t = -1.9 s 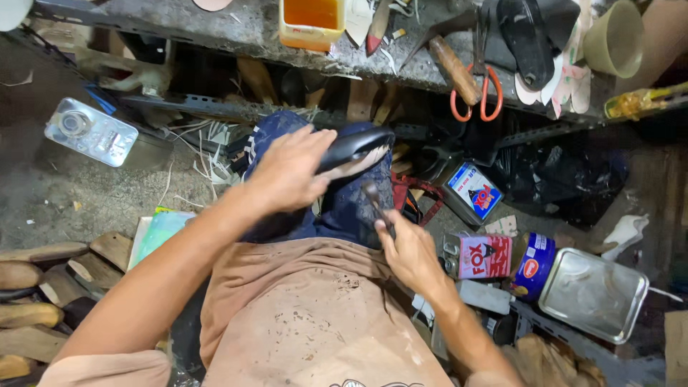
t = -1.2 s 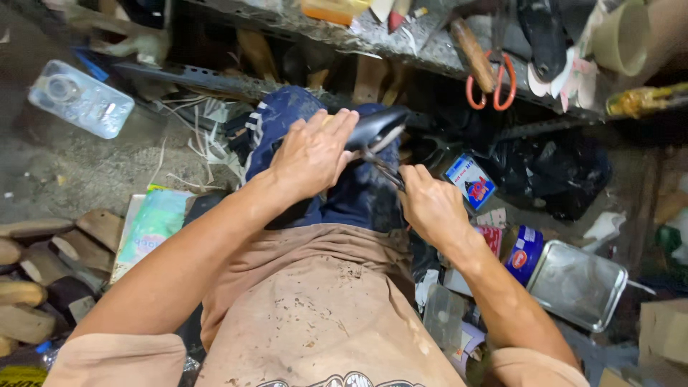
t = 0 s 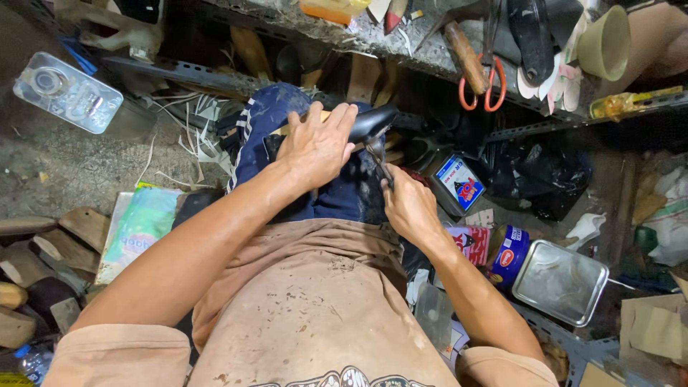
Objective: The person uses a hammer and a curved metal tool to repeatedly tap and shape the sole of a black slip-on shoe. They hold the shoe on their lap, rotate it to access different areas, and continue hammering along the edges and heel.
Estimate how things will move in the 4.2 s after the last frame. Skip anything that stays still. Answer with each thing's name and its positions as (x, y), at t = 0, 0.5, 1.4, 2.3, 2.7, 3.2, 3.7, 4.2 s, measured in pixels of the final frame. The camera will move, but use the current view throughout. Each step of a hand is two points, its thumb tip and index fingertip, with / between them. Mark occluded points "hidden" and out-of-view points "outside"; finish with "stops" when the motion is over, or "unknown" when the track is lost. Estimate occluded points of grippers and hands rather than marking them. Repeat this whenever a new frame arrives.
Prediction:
black slip-on shoe on a wooden last: (358, 125) (359, 129) (357, 122) (359, 140) (356, 146) (339, 147) (333, 145) (333, 149)
metal pincers: (381, 167) (386, 159) (387, 154) (380, 198) (386, 250) stops
wooden-handled cobbler's hammer: (460, 48) (460, 48) (460, 48) (460, 48) (458, 29) (463, 132) (436, 139) (416, 153)
left hand: (349, 147)/(351, 108) (355, 149)/(356, 108) (353, 142)/(354, 104) (370, 152)/(359, 127) (374, 136)/(363, 119) (361, 143)/(366, 123) stops
right hand: (385, 182)/(385, 170) (388, 183)/(402, 191) (405, 170)/(404, 153) (395, 202)/(388, 211) (438, 48)/(457, 26) (436, 133)/(439, 136) (416, 128)/(413, 117) (382, 142)/(379, 129)

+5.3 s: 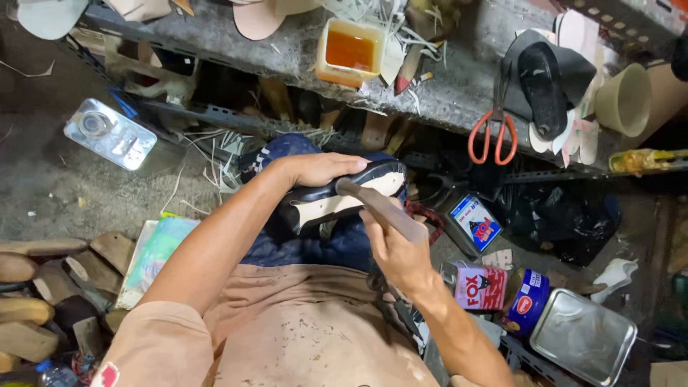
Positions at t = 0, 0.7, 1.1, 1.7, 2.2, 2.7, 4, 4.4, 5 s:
black slip-on shoe on a wooden last: (339, 199) (347, 192) (340, 194) (340, 196) (362, 251) (350, 207) (353, 205) (337, 205) (316, 192)
wooden-handled cobbler's hammer: (385, 213) (360, 216) (381, 214) (441, 190) (485, 228) (472, 231) (427, 229) (484, 124) (468, 106)
left hand: (360, 165)/(367, 167) (363, 165)/(371, 169) (360, 166)/(369, 171) (360, 167)/(369, 171) (350, 277)/(357, 233) (352, 226)/(344, 192) (359, 225)/(348, 195) (362, 283)/(366, 280) (289, 172)/(330, 160)
right hand: (367, 215)/(368, 211) (337, 218)/(350, 215) (360, 215)/(372, 209) (425, 190)/(415, 202) (471, 227)/(462, 247) (461, 230)/(453, 229) (415, 216)/(415, 203) (479, 132)/(476, 119) (429, 254)/(428, 246)

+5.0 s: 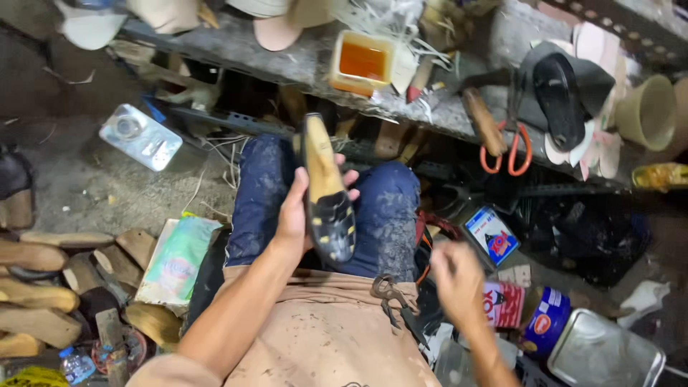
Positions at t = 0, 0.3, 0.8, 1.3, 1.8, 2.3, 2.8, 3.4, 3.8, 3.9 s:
black slip-on shoe on a wooden last: (326, 190) (330, 197) (324, 195) (323, 193) (328, 201) (332, 209) (332, 206) (373, 225) (387, 223) (388, 222)
metal pincers: (396, 305) (397, 299) (416, 278) (415, 240) (417, 239) (417, 238) (418, 239) (414, 243) (428, 244) (423, 247)
left hand: (300, 170)/(341, 160) (293, 172)/(344, 166) (286, 174)/(338, 169) (288, 172)/(332, 166) (287, 172)/(341, 164) (293, 176)/(350, 172) (297, 174)/(346, 170) (379, 242)/(378, 185) (384, 243)/(389, 199) (382, 241)/(387, 198)
right hand: (437, 256)/(436, 248) (407, 310)/(410, 305) (415, 278)/(407, 267) (416, 236)/(411, 231) (417, 235)/(412, 230) (416, 235)/(411, 228) (416, 234)/(411, 228) (425, 275)/(423, 240) (454, 269)/(457, 264) (440, 274)/(443, 263)

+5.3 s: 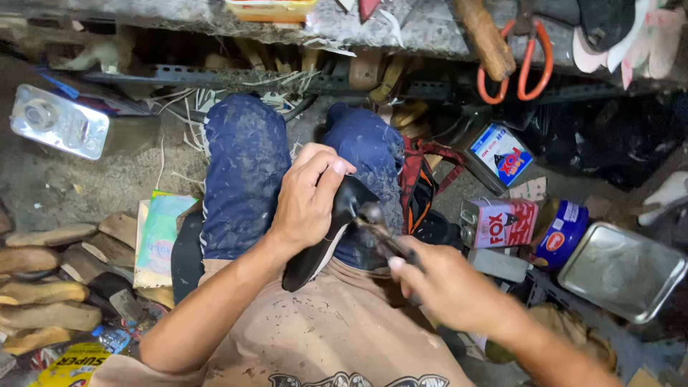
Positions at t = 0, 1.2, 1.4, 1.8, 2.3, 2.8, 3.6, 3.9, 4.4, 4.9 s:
black slip-on shoe on a wooden last: (333, 224) (333, 234) (329, 234) (324, 236) (337, 213) (337, 212) (332, 214) (327, 216) (328, 215) (313, 200)
metal pincers: (387, 239) (390, 250) (381, 252) (376, 248) (376, 248) (364, 251) (369, 245) (368, 240) (355, 259) (357, 274)
wooden-handled cobbler's hammer: (482, 32) (482, 32) (482, 32) (482, 32) (482, 32) (482, 32) (482, 32) (482, 32) (482, 32) outside
left hand: (337, 162)/(352, 172) (340, 171)/(352, 186) (334, 169)/(349, 184) (331, 168)/(346, 182) (344, 219)/(346, 181) (330, 212)/(347, 180) (340, 214)/(351, 185) (338, 213)/(349, 185) (346, 210)/(351, 184) (330, 198)/(309, 153)
right hand: (394, 263)/(399, 275) (390, 276)/(395, 287) (380, 277)/(383, 291) (377, 272)/(372, 246) (384, 270)/(378, 246) (375, 270)/(369, 260) (384, 271)/(383, 252) (379, 260)/(373, 258) (358, 283)/(362, 286) (452, 1)/outside

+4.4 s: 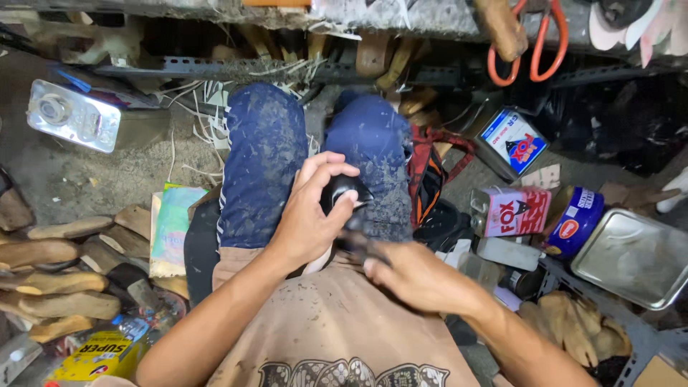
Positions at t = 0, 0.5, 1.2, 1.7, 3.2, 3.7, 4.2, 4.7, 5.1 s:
black slip-on shoe on a wooden last: (335, 201) (320, 186) (314, 195) (314, 222) (312, 218) (330, 203) (345, 199) (286, 207) (300, 237)
metal pincers: (363, 246) (368, 263) stops
wooden-handled cobbler's hammer: (499, 24) outside (385, 148) (363, 212) (364, 204) (463, 185) (427, 158) (451, 196) (435, 217)
left hand: (353, 196)/(357, 171) (336, 184)/(316, 139) (337, 192)/(298, 131) (327, 181)/(291, 123) (324, 201)/(295, 125) (335, 219)/(329, 148) (351, 214)/(346, 148) (276, 195)/(295, 162) (287, 215)/(341, 207)
right hand: (366, 269)/(370, 272) outside (377, 168)/(391, 180) (365, 213)/(376, 204) (335, 193)/(316, 159) (432, 183)/(417, 221) (400, 175)/(406, 170) (425, 202)/(417, 185) (403, 230)/(387, 253)

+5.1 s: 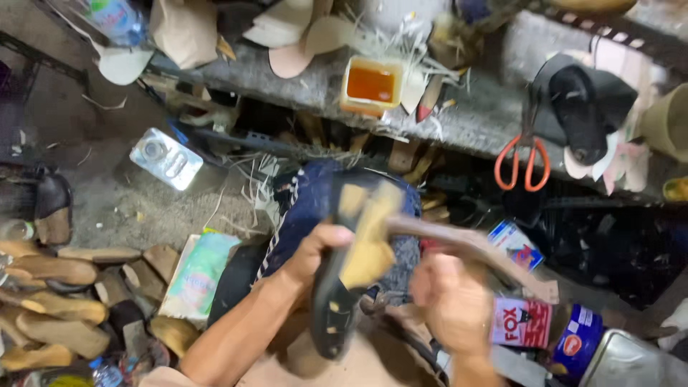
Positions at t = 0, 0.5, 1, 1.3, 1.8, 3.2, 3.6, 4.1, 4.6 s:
black slip-on shoe on a wooden last: (349, 258) (374, 217) (376, 216) (373, 230) (385, 219) (388, 218) (384, 218) (384, 215) (397, 218)
metal pincers: (392, 317) (392, 317) (396, 304) (432, 289) (423, 248) (422, 236) (412, 248) (413, 235) (431, 236)
wooden-handled cobbler's hammer: (462, 249) (480, 98) (482, 116) stops
left hand: (345, 236)/(383, 240) (385, 231)/(365, 188) (366, 209)/(361, 183) (381, 232)/(379, 186) (379, 220)/(384, 187) (387, 225)/(388, 197) (386, 223)/(374, 189) (375, 217)/(383, 189) (392, 229)/(397, 196)
right hand: (437, 258)/(421, 279) (468, 109)/(477, 93) (409, 312)/(417, 303) (425, 306)/(401, 298) (429, 267)/(421, 259) (464, 250)/(449, 234) (440, 274)/(436, 251) (426, 255)/(413, 250) (466, 254)/(457, 242)

